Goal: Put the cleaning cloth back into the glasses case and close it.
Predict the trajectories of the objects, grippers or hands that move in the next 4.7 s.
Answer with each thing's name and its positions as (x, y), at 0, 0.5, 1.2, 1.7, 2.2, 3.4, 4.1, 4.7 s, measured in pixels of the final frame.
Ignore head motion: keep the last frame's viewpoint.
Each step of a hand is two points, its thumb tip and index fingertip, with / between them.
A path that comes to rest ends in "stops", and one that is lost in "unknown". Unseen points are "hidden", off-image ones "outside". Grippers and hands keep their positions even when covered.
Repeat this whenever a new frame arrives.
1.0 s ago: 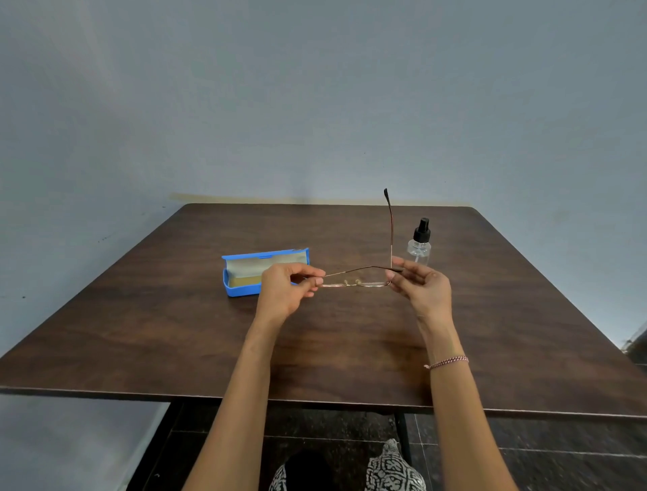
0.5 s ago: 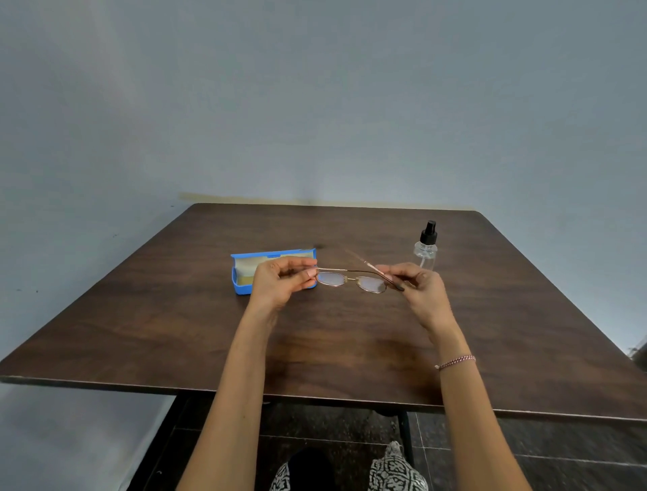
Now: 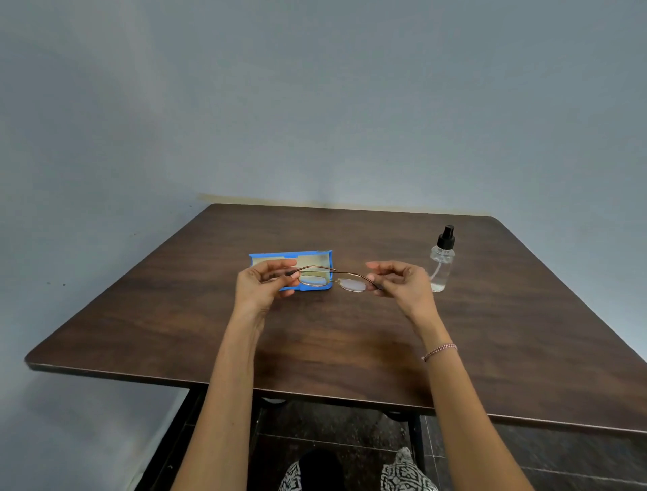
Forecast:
thin metal-framed eyeglasses: (333, 280) (295, 268) (296, 266) (299, 267) (292, 272) (294, 274) (294, 274) hidden
left hand: (295, 277)/(294, 265) (258, 275)/(260, 271) (264, 267)/(260, 264) (269, 267)/(272, 263) (257, 273)/(263, 269) (252, 260)/(250, 256) (263, 270)/(267, 254) (273, 269)/(269, 263)
right hand: (368, 277)/(367, 268) (330, 269)/(328, 261) (325, 267)/(327, 257) (330, 266)/(328, 261) (329, 270)/(320, 265) (349, 250)/(340, 243) (322, 268)/(319, 255) (324, 263)/(329, 254)

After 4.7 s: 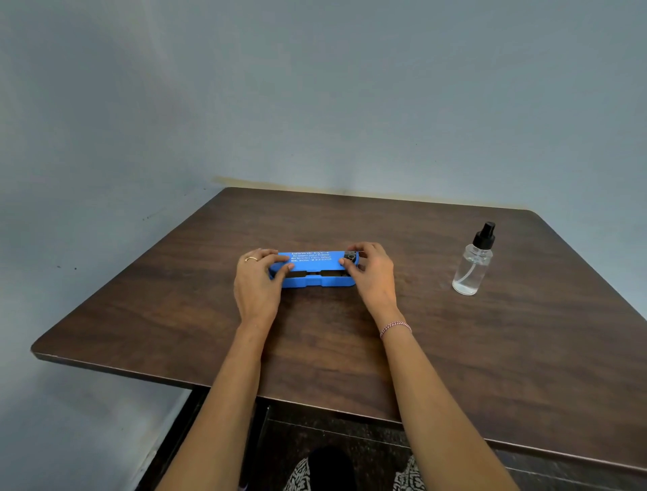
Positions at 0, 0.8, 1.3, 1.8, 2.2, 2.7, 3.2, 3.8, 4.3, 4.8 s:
blue plastic glasses case: (313, 269) (313, 264) (316, 261) (320, 264) (319, 265) (319, 264) (357, 260) (361, 265) stops
left hand: (288, 263)/(284, 256) (291, 266)/(270, 244) (282, 254)/(272, 243) (290, 259)/(278, 245) (291, 264)/(278, 248) (284, 256)/(276, 250) (321, 258)/(310, 255) (324, 254)/(313, 256) (343, 242)/(325, 227) (467, 264)/(458, 249)
right hand: (343, 259)/(349, 249) (341, 262)/(355, 240) (348, 256)/(356, 246) (349, 256)/(358, 249) (348, 261)/(359, 252) (354, 253)/(364, 247) (396, 255)/(403, 253) (405, 265)/(410, 259) (422, 254)/(420, 255) (491, 272)/(497, 256)

